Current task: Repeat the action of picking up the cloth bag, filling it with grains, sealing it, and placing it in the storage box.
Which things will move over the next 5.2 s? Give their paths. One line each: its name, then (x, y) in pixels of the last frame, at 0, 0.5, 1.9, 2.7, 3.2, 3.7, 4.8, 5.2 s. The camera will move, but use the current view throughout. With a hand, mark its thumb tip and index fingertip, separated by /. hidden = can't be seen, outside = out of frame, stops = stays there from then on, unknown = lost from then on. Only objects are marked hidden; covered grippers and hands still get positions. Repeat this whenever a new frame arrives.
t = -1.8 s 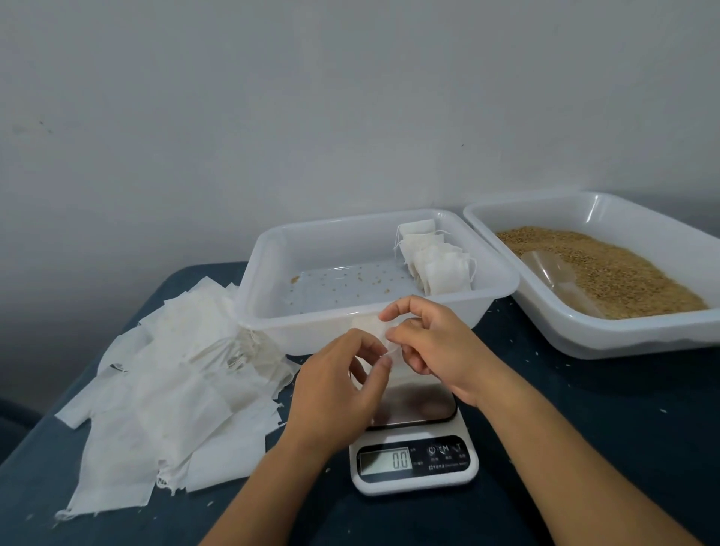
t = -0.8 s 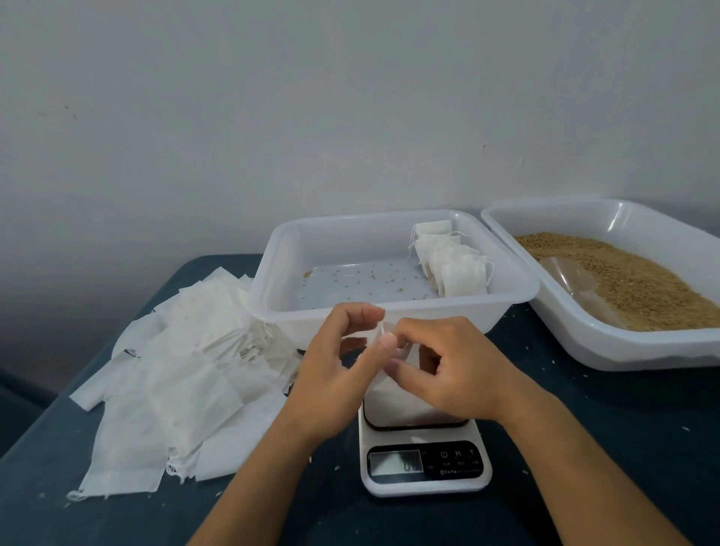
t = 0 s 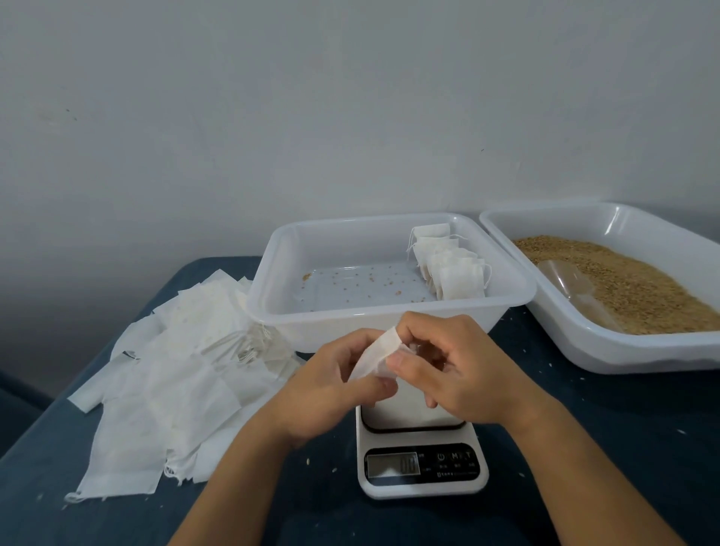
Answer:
white cloth drawstring bag: (379, 360) (376, 355) (468, 341) (405, 334) (362, 342) (358, 346) (369, 359) (365, 354)
clear plastic scoop: (574, 288) (574, 288) (569, 286) (572, 213) (437, 303) (438, 307) (422, 324) (421, 317)
left hand: (395, 385)/(404, 356) (401, 376)/(400, 352) (494, 358)/(481, 336) (433, 348)/(425, 313) (385, 354)/(375, 336) (383, 352)/(373, 343) (393, 368)/(383, 354) (391, 363)/(383, 346)
right hand: (389, 354)/(399, 362) (444, 277)/(432, 291) (563, 280)/(598, 280) (590, 235)/(602, 254) (495, 306)/(482, 286) (506, 303)/(487, 285) (469, 313)/(464, 292) (475, 305)/(466, 282)

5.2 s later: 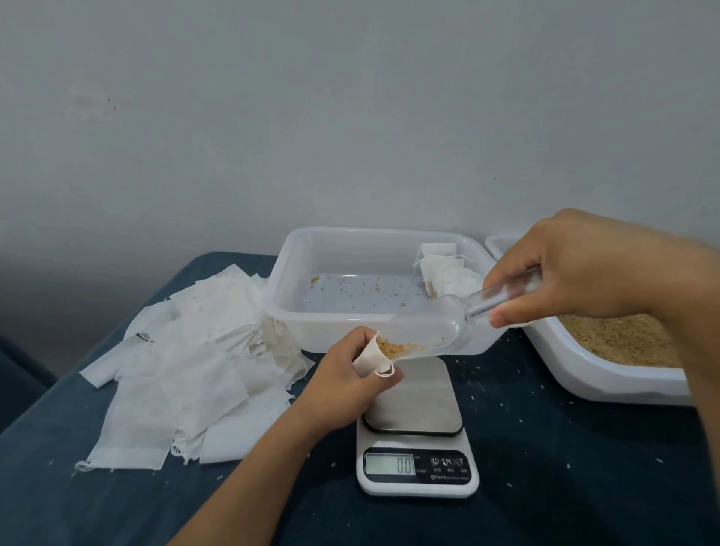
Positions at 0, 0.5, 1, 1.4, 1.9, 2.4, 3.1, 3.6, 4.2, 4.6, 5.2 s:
white cloth drawstring bag: (374, 358) (365, 345) (359, 357) (360, 364) (376, 366) (402, 337) (500, 270) (559, 276) (564, 278) stops
clear plastic scoop: (433, 328) (443, 319) (565, 302) (572, 314) (581, 331) stops
left hand: (398, 368)/(390, 352) (391, 356)/(380, 344) (385, 346)/(389, 326) (387, 351)/(402, 338) (390, 344)/(417, 340) (398, 338)/(401, 325) (495, 279)/(503, 277) (544, 284)/(546, 283) (550, 288)/(557, 282) stops
right hand: (485, 321)/(477, 299) (509, 334)/(495, 316) (578, 310)/(605, 337) (534, 273)/(538, 247) (383, 345)/(385, 346) (402, 311)/(407, 308) (534, 250)/(511, 262) (583, 266)/(564, 273) (595, 270)/(587, 301) (588, 273)/(578, 304) (590, 273)/(595, 309)

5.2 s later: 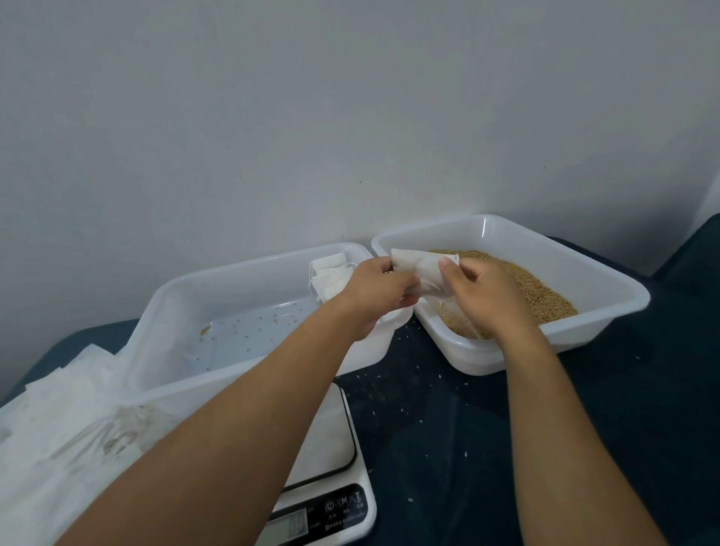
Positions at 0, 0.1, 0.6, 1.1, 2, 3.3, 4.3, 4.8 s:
white cloth drawstring bag: (424, 271) (421, 269) (421, 288) (340, 341) (316, 313) (426, 265) (426, 271) (415, 274)
left hand: (413, 282)/(420, 274) (414, 282)/(419, 274) (429, 325)/(426, 301) (361, 379)/(354, 350) (328, 344)/(325, 329) (424, 284)/(414, 274) (419, 286)/(413, 274) (425, 306)/(414, 286)
right hand: (442, 259)/(455, 292) (442, 257)/(448, 283) (427, 263)/(432, 272) (348, 302)/(344, 275) (345, 289)/(345, 269) (443, 264)/(435, 281) (451, 267)/(458, 293) (433, 255)/(430, 258)

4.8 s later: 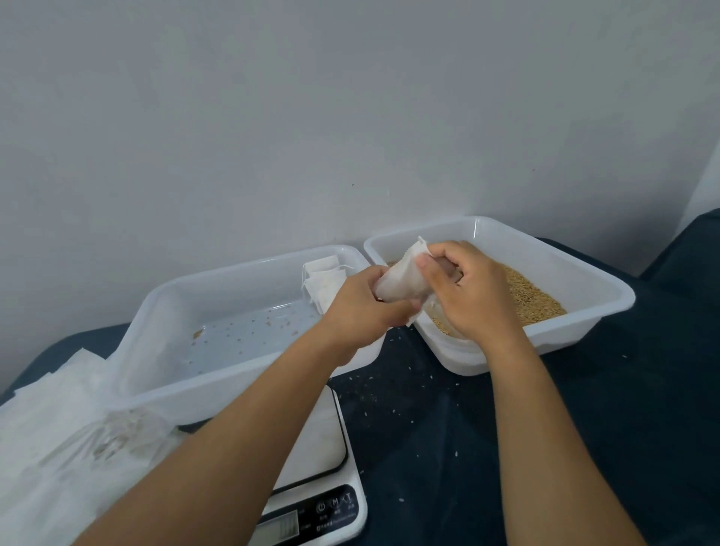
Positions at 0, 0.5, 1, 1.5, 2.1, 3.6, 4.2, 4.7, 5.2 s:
white cloth drawstring bag: (405, 276) (319, 330) (283, 355) (284, 358) (337, 305) (409, 274) (383, 258) (322, 311) (286, 353)
left hand: (415, 307)/(404, 287) (354, 360)/(342, 336) (268, 361)/(277, 360) (262, 368)/(265, 357) (336, 327)/(330, 320) (392, 281)/(401, 274) (379, 276)/(381, 266) (304, 321)/(314, 318) (267, 357)/(269, 362)
right hand: (422, 257)/(419, 260) (338, 296)/(339, 270) (296, 339)/(296, 353) (297, 342)/(293, 341) (359, 295)/(362, 290) (434, 262)/(434, 299) (412, 256)/(400, 267) (346, 287)/(348, 315) (298, 328)/(305, 349)

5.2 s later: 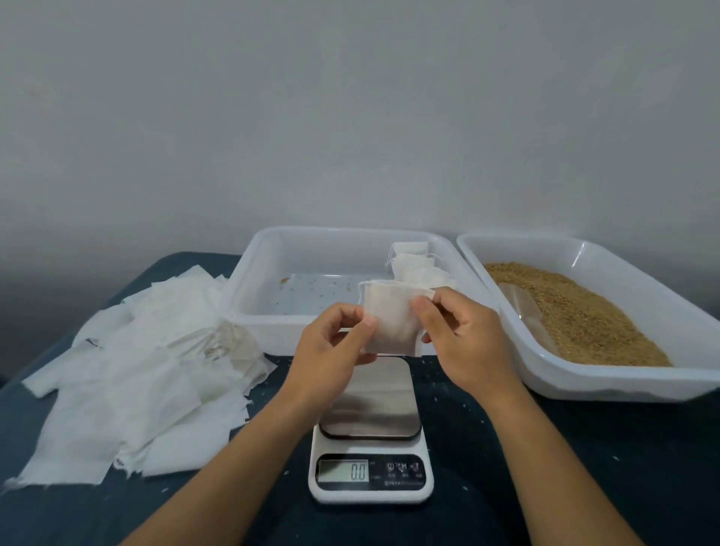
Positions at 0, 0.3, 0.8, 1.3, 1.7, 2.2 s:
white cloth drawstring bag: (395, 317) (373, 352) (366, 381) stops
left hand: (373, 317)/(375, 322) (361, 345)/(359, 343) (351, 372)/(347, 363) (309, 360)/(316, 361) stops
right hand: (417, 297)/(419, 319) (390, 325)/(398, 347) (382, 360)/(388, 370) (410, 355)/(407, 365) (407, 353)/(401, 363) (391, 338)/(394, 363)

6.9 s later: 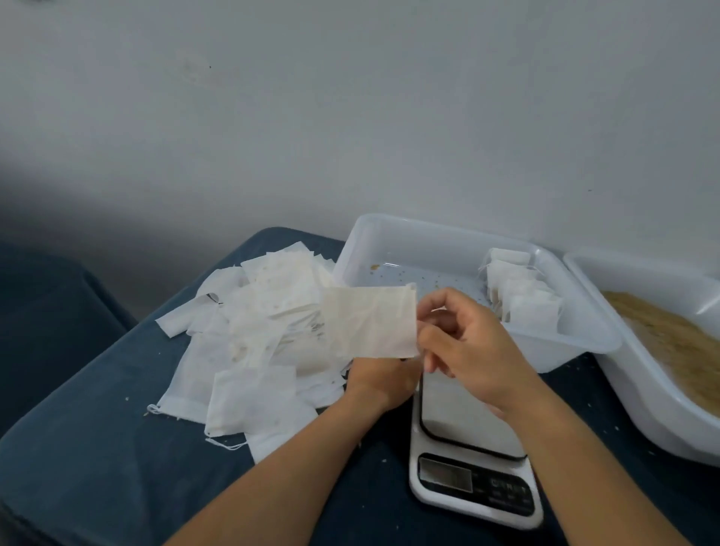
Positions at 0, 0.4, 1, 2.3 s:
white cloth drawstring bag: (370, 322) (455, 353) (481, 377) (464, 367)
right hand: (417, 333)/(416, 324) (502, 351)/(479, 346) (487, 363)/(487, 351) (482, 382)/(463, 348)

